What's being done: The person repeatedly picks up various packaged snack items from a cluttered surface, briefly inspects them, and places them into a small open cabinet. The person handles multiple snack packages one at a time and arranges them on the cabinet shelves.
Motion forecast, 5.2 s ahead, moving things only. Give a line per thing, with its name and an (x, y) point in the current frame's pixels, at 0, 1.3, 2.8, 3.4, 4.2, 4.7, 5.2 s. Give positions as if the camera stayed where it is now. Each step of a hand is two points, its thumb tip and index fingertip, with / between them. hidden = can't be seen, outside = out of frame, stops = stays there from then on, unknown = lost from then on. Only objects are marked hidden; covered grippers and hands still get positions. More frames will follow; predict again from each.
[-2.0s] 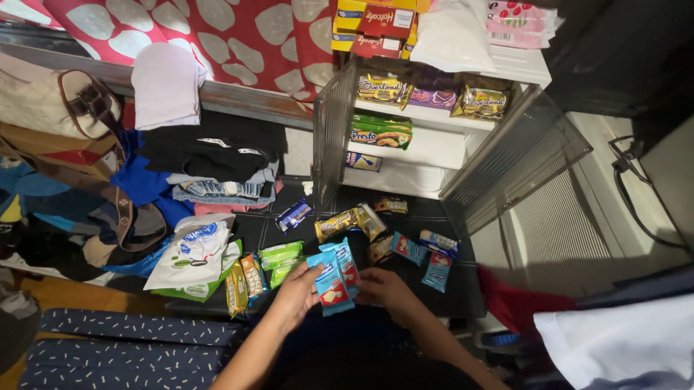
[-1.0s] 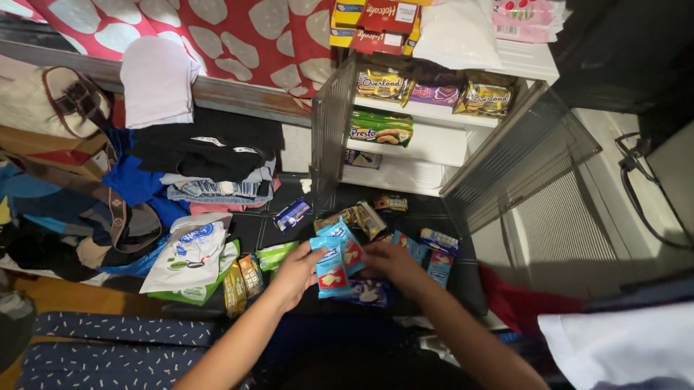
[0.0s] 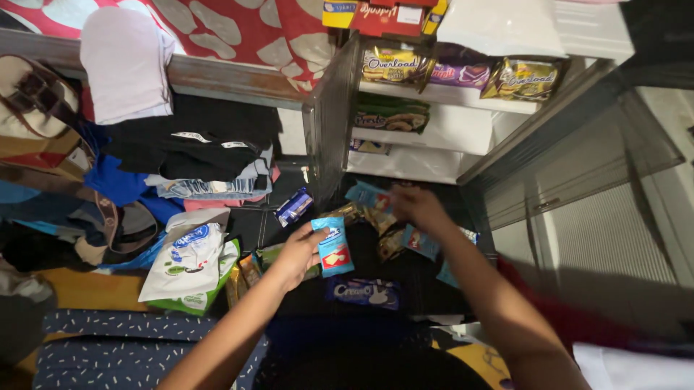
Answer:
light blue snack packet: (370, 197) (358, 157) (362, 153) hidden hidden hidden hidden
light blue snack packet: (333, 246) (336, 221) (377, 182) (365, 157) (366, 148) stops
light blue snack packet: (421, 242) (421, 242) (421, 242) (421, 242) (417, 237) (404, 246) (365, 280)
left hand: (328, 232)/(332, 228) (325, 222)/(331, 218) (318, 235)/(320, 228) (318, 234)/(320, 231) (327, 240)/(331, 235) (357, 260)/(360, 251) (351, 262)/(351, 264)
right hand: (394, 199)/(389, 195) (374, 159)/(380, 157) (394, 188)/(390, 190) (373, 163)/(379, 164) (416, 244)/(420, 231) (386, 246)/(401, 229) (359, 284)/(360, 252)

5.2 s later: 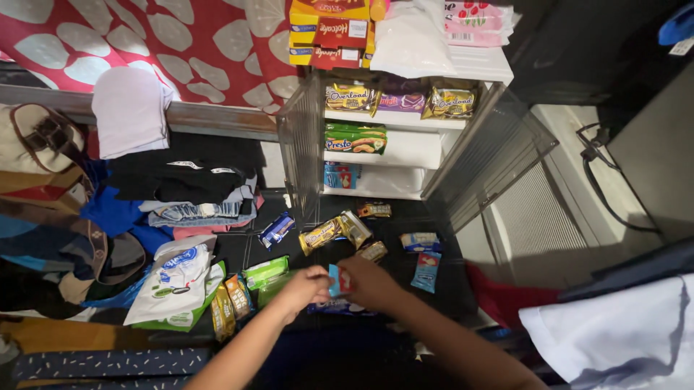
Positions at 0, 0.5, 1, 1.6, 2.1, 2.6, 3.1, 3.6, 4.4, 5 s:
light blue snack packet: (339, 280) (342, 260) (332, 248) (331, 249) (331, 252) (331, 256) hidden hidden hidden hidden
light blue snack packet: (426, 272) (426, 272) (426, 272) (419, 266) (389, 248) (334, 248) (333, 248) stops
left hand: (331, 281)/(331, 283) (326, 263)/(326, 266) (314, 253)/(317, 253) (311, 251)/(313, 249) (311, 253)/(321, 253) (328, 260)/(337, 259) (328, 258)/(337, 259) (328, 263)/(336, 259) stops
right hand: (338, 298)/(338, 268) (379, 286)/(388, 261) (417, 279)/(449, 276) (414, 288)/(435, 281) (405, 269)/(406, 266) (357, 262)/(359, 259) (374, 257)/(373, 261) (373, 251)/(370, 253) stops

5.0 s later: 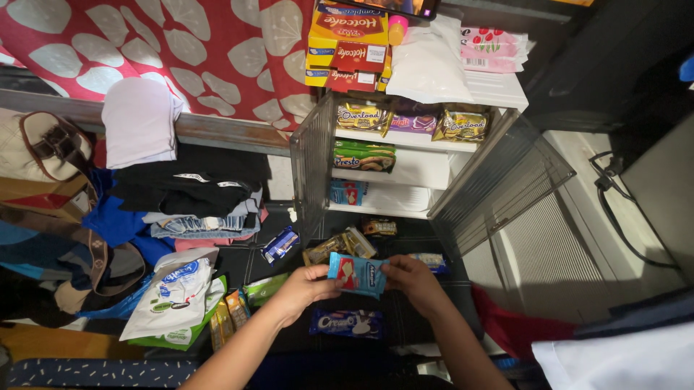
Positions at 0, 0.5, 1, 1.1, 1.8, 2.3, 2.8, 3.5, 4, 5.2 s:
light blue snack packet: (358, 274) (357, 274) (357, 272) (357, 271) (361, 271) (360, 289) (343, 269) (365, 217) (346, 205) (337, 206)
left hand: (340, 283)/(348, 276) (340, 282)/(348, 276) (338, 275)/(348, 272) (337, 271)/(347, 270) (336, 271)/(345, 271) (351, 296)/(354, 284) (333, 268)/(338, 267) (315, 268)/(321, 265) (312, 266)/(318, 264) (317, 263)/(324, 262)
right hand: (385, 265)/(380, 269) (386, 264)/(380, 267) (385, 263)/(381, 266) (386, 262)/(380, 264) (392, 260)/(387, 262) (367, 280)/(366, 277) (357, 292)/(358, 282) (377, 226)/(380, 223) (350, 204)/(353, 203) (345, 208)/(348, 201)

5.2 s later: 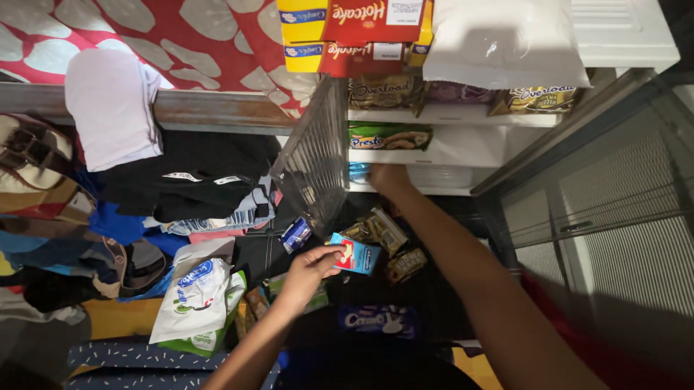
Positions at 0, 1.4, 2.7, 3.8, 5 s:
light blue snack packet: (355, 255) (355, 250) (367, 270) (371, 298) (373, 174)
light blue snack packet: (360, 172) (360, 168) (373, 181) (373, 181) hidden
left hand: (336, 256)/(345, 251) (337, 249)/(345, 245) (351, 274)/(350, 244) (350, 290)/(348, 284) (337, 275)/(336, 255)
right hand: (369, 171)/(374, 163) (364, 169)/(368, 156) (395, 261)/(394, 249) (387, 297)/(389, 275) (373, 178)/(385, 169)

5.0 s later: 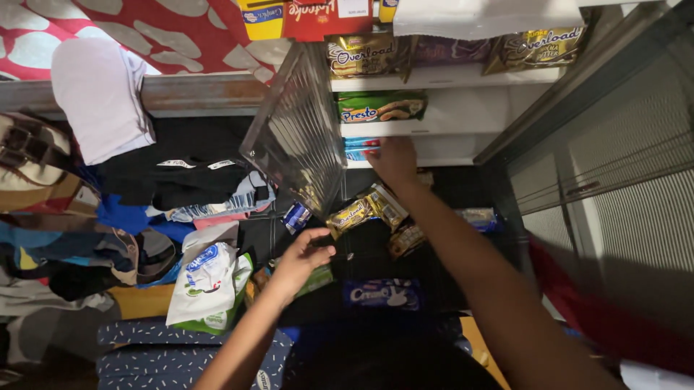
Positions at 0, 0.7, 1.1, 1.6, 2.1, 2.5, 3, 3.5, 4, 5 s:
dark blue Cream-O cookie pack: (382, 295) (382, 295) (382, 295) (382, 295) (373, 290) (374, 292) (376, 302) (370, 314) (420, 168) (459, 77)
left hand: (331, 252)/(329, 233) (333, 255)/(331, 238) (329, 258)/(327, 238) (318, 271)/(310, 254) (321, 313)/(312, 296) (341, 318)/(334, 300) (352, 309)/(338, 282) (361, 313)/(361, 297) (376, 219)/(367, 180) (394, 117)/(381, 80)
right hand: (365, 154)/(377, 144) (358, 157)/(367, 144) (406, 195)/(423, 168) (435, 272)/(441, 255) (396, 312)/(393, 274) (401, 307)/(401, 284) (401, 319)/(401, 294) (388, 334)/(383, 298) (451, 169)/(443, 150) (478, 71)/(483, 64)

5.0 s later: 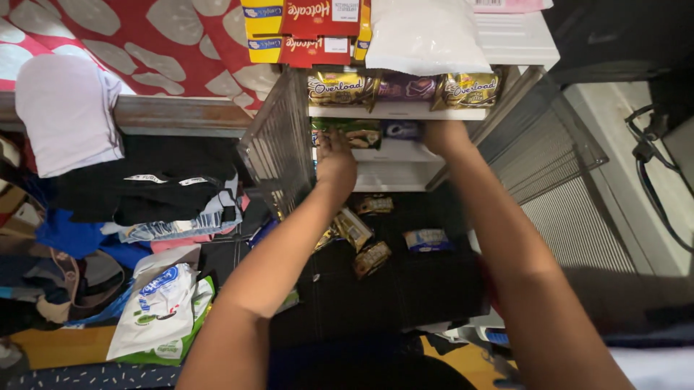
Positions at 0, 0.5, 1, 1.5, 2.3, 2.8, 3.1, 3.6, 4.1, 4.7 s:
dark blue Cream-O cookie pack: (404, 130) (411, 139) (414, 147) stops
dark blue Cream-O cookie pack: hidden hidden hidden hidden (381, 248) (336, 292) (323, 297) (327, 298) (335, 288) (416, 137)
left hand: (352, 161)/(339, 130) (348, 170)/(344, 140) (338, 247)/(343, 210) (279, 344)/(274, 321) (296, 329)/(291, 308) (315, 304)/(312, 290) (300, 305)/(305, 297) (304, 309)/(307, 299) (331, 300)/(332, 286) (370, 213)/(372, 179)
right hand: (420, 126)/(424, 121) (411, 148)/(415, 136) (398, 204)/(406, 183) (363, 232)/(361, 222) (393, 253)/(400, 242) (381, 293)/(381, 276) (370, 296)/(368, 273) (359, 300)/(361, 280) (345, 299)/(343, 276) (431, 141)/(436, 124)

